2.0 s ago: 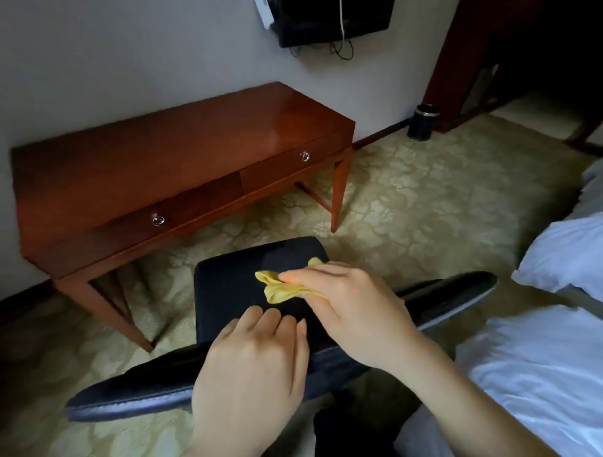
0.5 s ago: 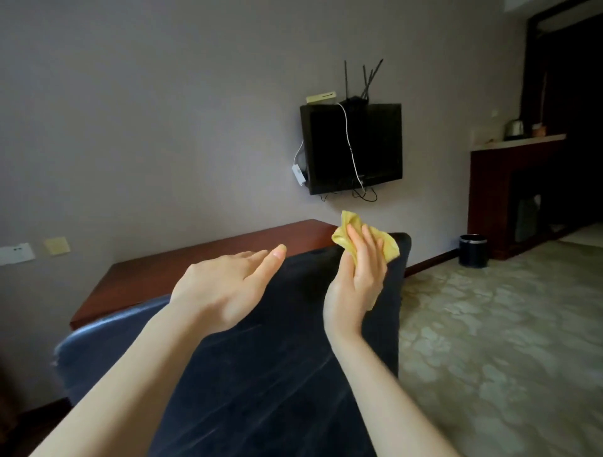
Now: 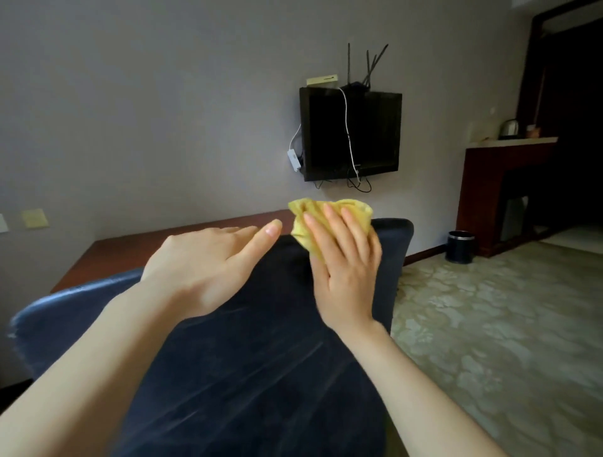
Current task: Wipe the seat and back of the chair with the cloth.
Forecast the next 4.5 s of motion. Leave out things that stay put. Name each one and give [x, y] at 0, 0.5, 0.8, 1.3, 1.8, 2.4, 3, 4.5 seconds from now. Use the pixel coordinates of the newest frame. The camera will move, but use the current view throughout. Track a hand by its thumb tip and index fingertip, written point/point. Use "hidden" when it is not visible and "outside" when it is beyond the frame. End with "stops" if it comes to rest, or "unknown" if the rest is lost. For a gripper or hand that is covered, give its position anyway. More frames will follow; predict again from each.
yellow cloth: [330, 221] [405, 218] [348, 220] [328, 221] [350, 218] [151, 277] [347, 220] [283, 237]
black leather swivel chair: [250, 353] [244, 357] [242, 362] [239, 376] [220, 393] [231, 390] [224, 395] [212, 389]
left hand: [274, 224]/[269, 225] [278, 228]/[273, 230] [268, 227]/[277, 219] [228, 244]/[229, 205] [43, 246]/[121, 241] [34, 249]/[77, 279] [24, 254]/[113, 251] outside/[115, 259]
right hand: [312, 243]/[309, 211] [401, 223]/[410, 200] [333, 241]/[344, 212] [320, 241]/[322, 209] [336, 234]/[346, 208] [119, 294]/[81, 275] [341, 233]/[341, 203] [272, 244]/[254, 216]

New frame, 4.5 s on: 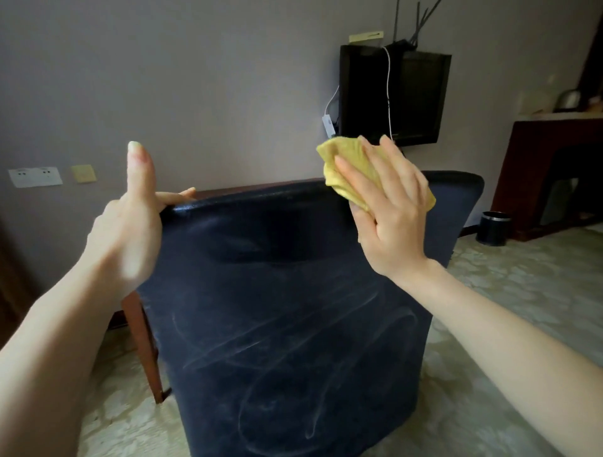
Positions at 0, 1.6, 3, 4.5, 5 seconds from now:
yellow cloth: [367, 174] [219, 240] [159, 224] [168, 210] [259, 301]
black leather swivel chair: [297, 311] [313, 313] stops
left hand: [118, 138]/[205, 187] [108, 120]/[217, 203] outside/[92, 296] [169, 356]/[130, 290] [201, 371]/[207, 328]
right hand: [354, 182]/[341, 150] [215, 277]/[184, 272] [108, 284]/[119, 267] [130, 231]/[119, 231] [261, 307]/[239, 318]

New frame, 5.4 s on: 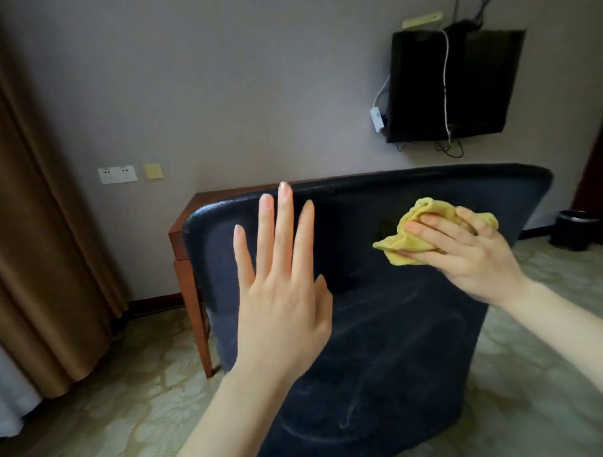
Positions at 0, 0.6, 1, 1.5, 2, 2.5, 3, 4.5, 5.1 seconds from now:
yellow cloth: [433, 232] [376, 235] [385, 289] [448, 172] [353, 242] [443, 296] [419, 218] [437, 239] [466, 316]
black leather swivel chair: [358, 302] [353, 295] [352, 295] [337, 295] [334, 305] [325, 304] [317, 305] [300, 308] [298, 308]
left hand: [316, 278]/[304, 204] [317, 246]/[303, 174] [300, 244]/[292, 177] [287, 234]/[274, 178] [254, 214]/[227, 179] [394, 222]/[369, 166] [334, 236]/[351, 171] [342, 269]/[370, 184] [362, 273]/[385, 193]
right hand: [434, 236]/[401, 231] [357, 243]/[348, 216] [392, 290]/[358, 288] [455, 185]/[433, 150] [347, 252]/[315, 238] [445, 298]/[412, 294] [427, 230]/[392, 219] [433, 253]/[413, 218] [463, 327]/[455, 286]

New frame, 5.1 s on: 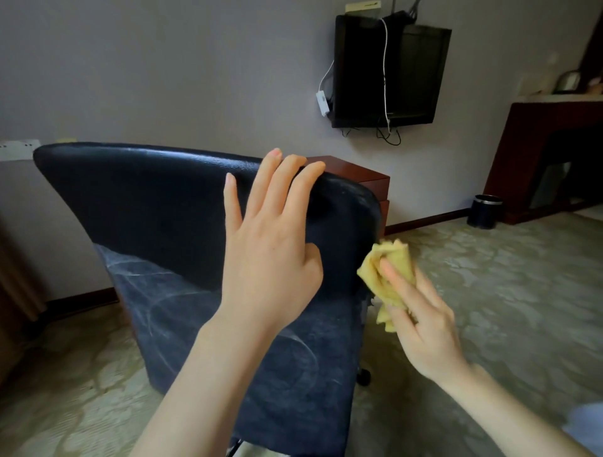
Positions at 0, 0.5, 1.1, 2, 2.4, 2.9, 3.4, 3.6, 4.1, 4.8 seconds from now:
yellow cloth: [388, 278] [350, 200] [379, 257] [352, 274] [358, 302] [258, 256] [306, 316] [344, 312] [307, 236] [297, 314]
black leather swivel chair: [236, 287] [241, 286] [237, 290] [243, 281] [245, 296] [245, 279] [262, 268] [265, 266] [260, 266] [268, 267]
left hand: [293, 242]/[314, 162] [280, 241]/[313, 160] [281, 241]/[318, 154] [274, 243]/[299, 150] [232, 308]/[234, 230] [208, 345]/[191, 277] [218, 343]/[215, 267] [225, 327]/[216, 248] [169, 321]/[111, 265] [223, 320]/[228, 249]
right hand: [386, 289]/[379, 252] [364, 222]/[341, 187] [395, 272]/[362, 253] [340, 289]/[323, 283] [353, 312]/[332, 314] [253, 266]/[225, 255] [297, 330]/[282, 327] [339, 324]/[321, 322] [316, 240]/[290, 241] [292, 328]/[276, 326]

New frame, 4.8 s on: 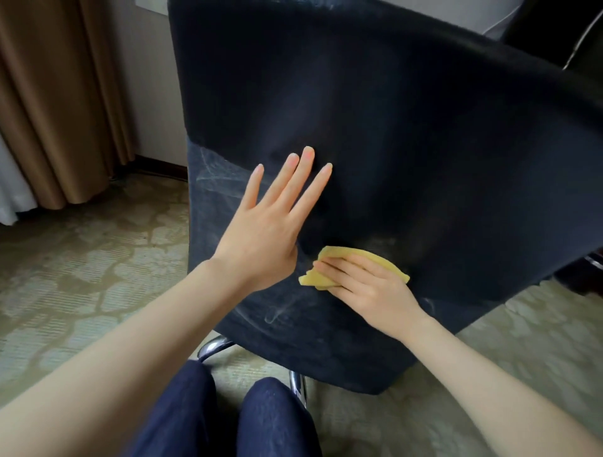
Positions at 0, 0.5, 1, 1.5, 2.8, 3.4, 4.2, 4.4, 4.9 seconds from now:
yellow cloth: [351, 268] [399, 183] [255, 106] [262, 219] [206, 183] [239, 229] [229, 236] [235, 252] [319, 257]
black leather swivel chair: [353, 203] [357, 205] [344, 185] [340, 192] [320, 189] [336, 206] [344, 204] [347, 203] [364, 215]
left hand: [280, 234]/[323, 161] [297, 241]/[337, 172] [223, 243]/[227, 168] [201, 211]/[175, 140] [186, 87]/[204, 80] [192, 104]/[223, 106] [241, 125]/[247, 141] [265, 160]/[255, 133] [286, 186]/[258, 144]
right hand: [339, 278]/[323, 268] [399, 196]/[378, 192] [245, 127]/[221, 107] [246, 230]/[237, 220] [186, 205]/[186, 198] [240, 244]/[229, 224] [214, 253]/[213, 253] [224, 265]/[215, 255] [322, 262]/[302, 255]

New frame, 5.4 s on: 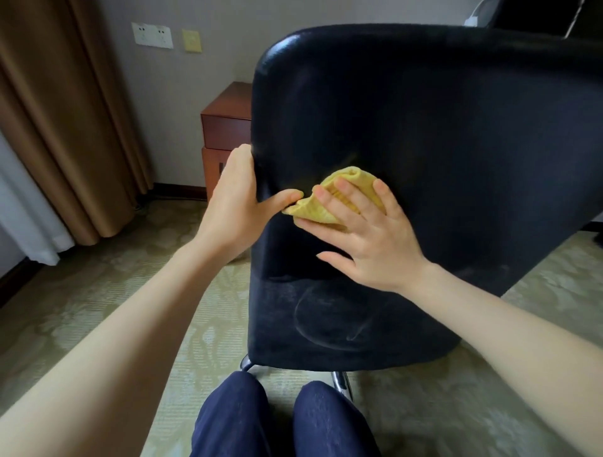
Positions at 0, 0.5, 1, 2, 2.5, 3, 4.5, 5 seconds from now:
yellow cloth: [337, 196] [344, 250] [324, 184] [367, 267] [331, 232] [353, 297] [404, 293] [378, 245]
black leather swivel chair: [391, 203] [386, 192] [365, 185] [365, 190] [360, 196] [355, 192] [367, 190] [367, 196]
left hand: [298, 190]/[270, 157] [276, 179]/[259, 136] [269, 174]/[251, 138] [288, 205]/[213, 167] [298, 203]/[219, 171] [269, 180]/[202, 155] [349, 243]/[283, 214] [325, 229]/[282, 209]
right hand: [318, 242]/[300, 211] [346, 253]/[322, 255] [324, 198]/[298, 194] [370, 277]/[346, 275] [313, 251]/[301, 242] [335, 316]/[330, 307] [396, 304]/[383, 302] [359, 253]/[349, 254]

